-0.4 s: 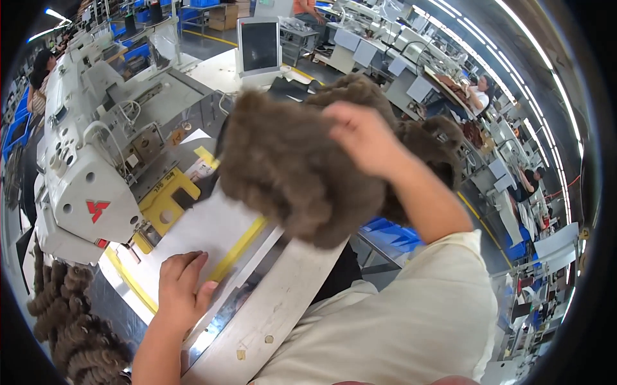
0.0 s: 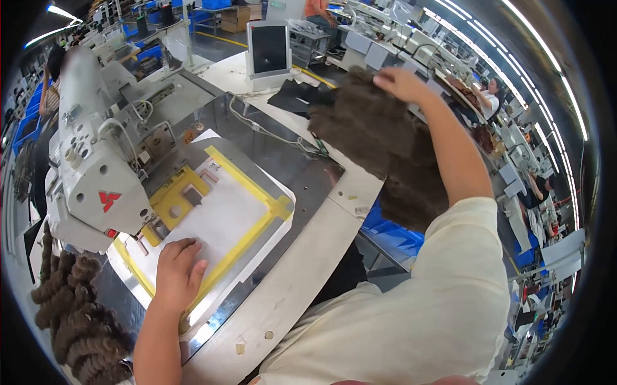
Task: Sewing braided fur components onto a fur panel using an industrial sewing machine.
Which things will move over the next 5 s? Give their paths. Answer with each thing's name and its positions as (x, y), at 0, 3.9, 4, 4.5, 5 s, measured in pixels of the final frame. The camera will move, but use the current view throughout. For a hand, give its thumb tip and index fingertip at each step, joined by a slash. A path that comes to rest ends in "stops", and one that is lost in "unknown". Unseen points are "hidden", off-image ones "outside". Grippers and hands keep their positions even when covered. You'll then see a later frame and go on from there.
brown fur panel: (364, 125) (354, 118) stops
brown fur panel with silver logo and black straps: hidden (138, 379) (150, 362) (228, 299) (252, 294)
left hand: (205, 264)/(198, 247) outside (179, 378)/outside (184, 323)/(139, 323) (211, 318)/(183, 320)
right hand: (375, 81)/(380, 79) (221, 332)/(186, 298) (222, 331)/(187, 297) (284, 253)/(277, 229) (286, 251)/(258, 234)

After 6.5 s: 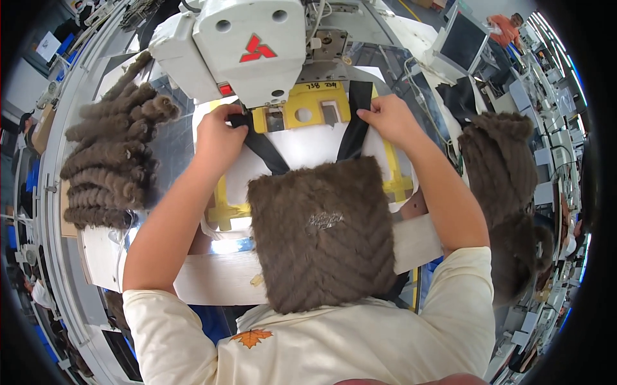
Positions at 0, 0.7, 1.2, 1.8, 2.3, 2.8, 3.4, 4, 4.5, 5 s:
brown fur panel with silver logo and black straps: (323, 234) (324, 220) (324, 225) (314, 211) (315, 187) (311, 193) (313, 192) (315, 188) (318, 184) (312, 183)
left hand: (243, 130)/(238, 114) (246, 107)/(245, 100) (251, 167)/(242, 152) (255, 177)/(258, 156) (248, 150)/(247, 137) (242, 150)/(240, 131) (242, 156)/(242, 133) (250, 154)/(247, 133) (169, 142)/(170, 134) (230, 152)/(232, 114)
right hand: (361, 115)/(379, 123) (351, 93)/(354, 98) (375, 157)/(376, 143) (366, 165)/(368, 152) (356, 128)/(355, 119) (355, 135)/(356, 113) (358, 131)/(353, 111) (366, 131)/(361, 115) (367, 129)/(362, 113) (349, 160)/(343, 118)

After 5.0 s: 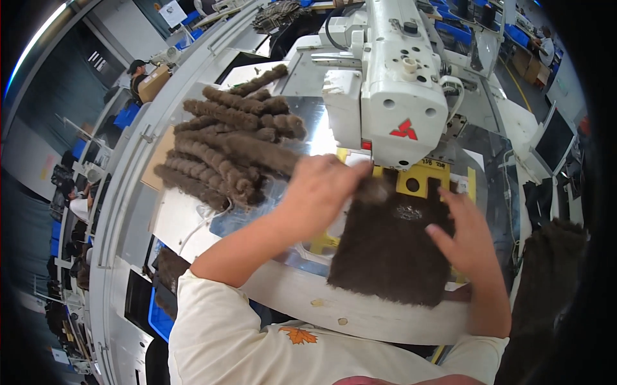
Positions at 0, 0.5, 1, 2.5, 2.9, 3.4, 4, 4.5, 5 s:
braided brown fur strip: (284, 162) (452, 204) (430, 228) (407, 252) (403, 251) (404, 246) (401, 251) (403, 242) (402, 245)
left hand: (346, 192)/(361, 163) (367, 207)/(381, 181) (391, 239)/(397, 207) (382, 206)/(386, 192) (367, 206)/(386, 193) (373, 201)/(380, 192) stops
right hand: (435, 233)/(443, 195) (517, 210)/(520, 211) (426, 242)/(428, 218) (397, 189)/(401, 183) (395, 177)/(401, 163) (397, 176)/(404, 168) (398, 169)/(402, 163) (408, 197)/(398, 189) (405, 196)/(399, 191)

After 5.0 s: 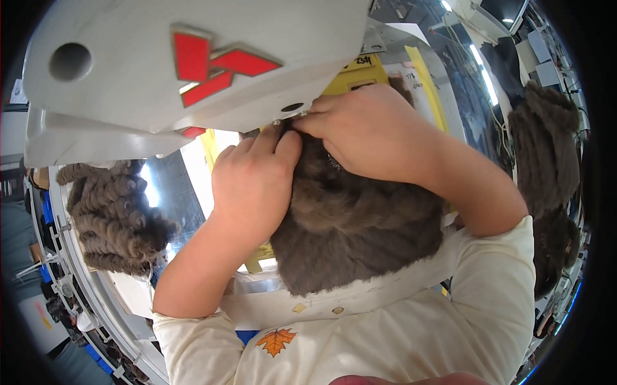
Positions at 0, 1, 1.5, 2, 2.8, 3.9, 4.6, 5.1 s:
braided brown fur strip: (359, 207) (363, 209) (368, 209) (369, 189) (358, 186) (342, 208) (347, 214) (364, 201)
left hand: (281, 159)/(286, 146) (280, 203)/(308, 147) (300, 210)/(309, 146) (309, 196)/(307, 127) (262, 176)/(276, 111) (259, 181)/(271, 122) (272, 186)/(277, 129) (289, 194)/(285, 130)
right hand: (329, 135)/(316, 130) (328, 129)/(321, 128) (330, 119)/(305, 116) (334, 97)/(310, 98) (341, 137)/(308, 132) (328, 162)/(327, 159) (319, 203)/(338, 180) (455, 228)/(456, 211)

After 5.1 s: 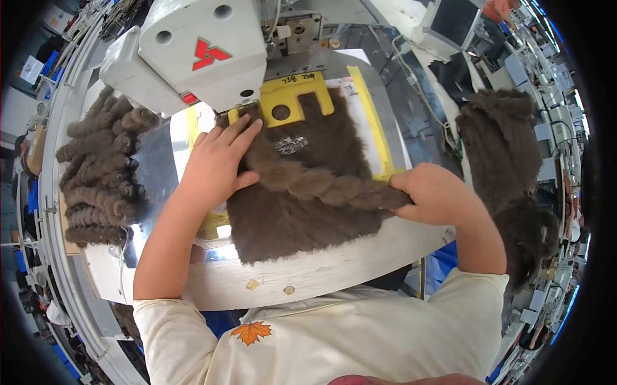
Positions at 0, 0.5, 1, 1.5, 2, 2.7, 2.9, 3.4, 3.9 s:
braided brown fur strip: (313, 183) (283, 196) (263, 191) (221, 197) (217, 194) (213, 192) (212, 194) (213, 190) (209, 187)
left hand: (253, 178)/(254, 125) (331, 234)/(309, 198) (282, 207)/(256, 186) (299, 230)/(279, 206) (289, 235)/(289, 210) (279, 223)/(286, 205) (279, 225)/(287, 210) (283, 227)/(283, 211) (289, 222)/(286, 201)
right hand: (403, 211)/(402, 197) (370, 200)/(360, 171) (341, 203)/(343, 175) (322, 220)/(332, 192) (301, 232)/(308, 207) (313, 231)/(310, 205) (322, 227)/(309, 207) (325, 217)/(327, 208) (309, 203)/(295, 178)

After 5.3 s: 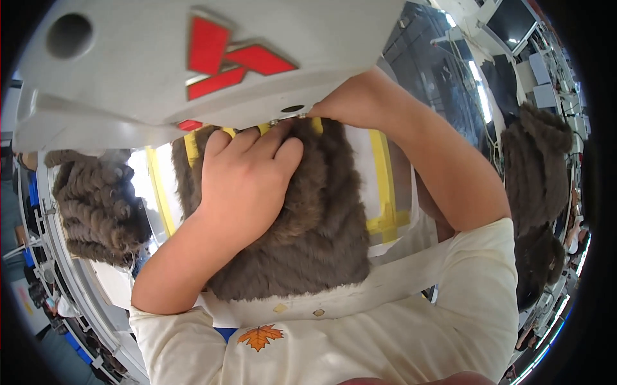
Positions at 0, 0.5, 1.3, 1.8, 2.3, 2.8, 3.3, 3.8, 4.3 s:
braided brown fur strip: (284, 223) (277, 222) (292, 221) (305, 221) (242, 173) (249, 170) (257, 155) (238, 151) (290, 207)
left hand: (276, 163)/(282, 153) (273, 155)/(277, 147) (279, 157)/(286, 139) (298, 154)/(296, 143) (298, 190)/(313, 155) (304, 196)/(314, 156) (307, 180)/(316, 142) (284, 178)/(297, 135) (274, 162)/(282, 142)
right hand: (296, 108)/(312, 96) (296, 101)/(306, 92) (336, 134)/(312, 125) (343, 124)/(328, 123) (345, 123)/(321, 116) (345, 115)/(326, 105) (355, 86)/(345, 69) (346, 82)/(335, 64) (346, 133)/(309, 124)

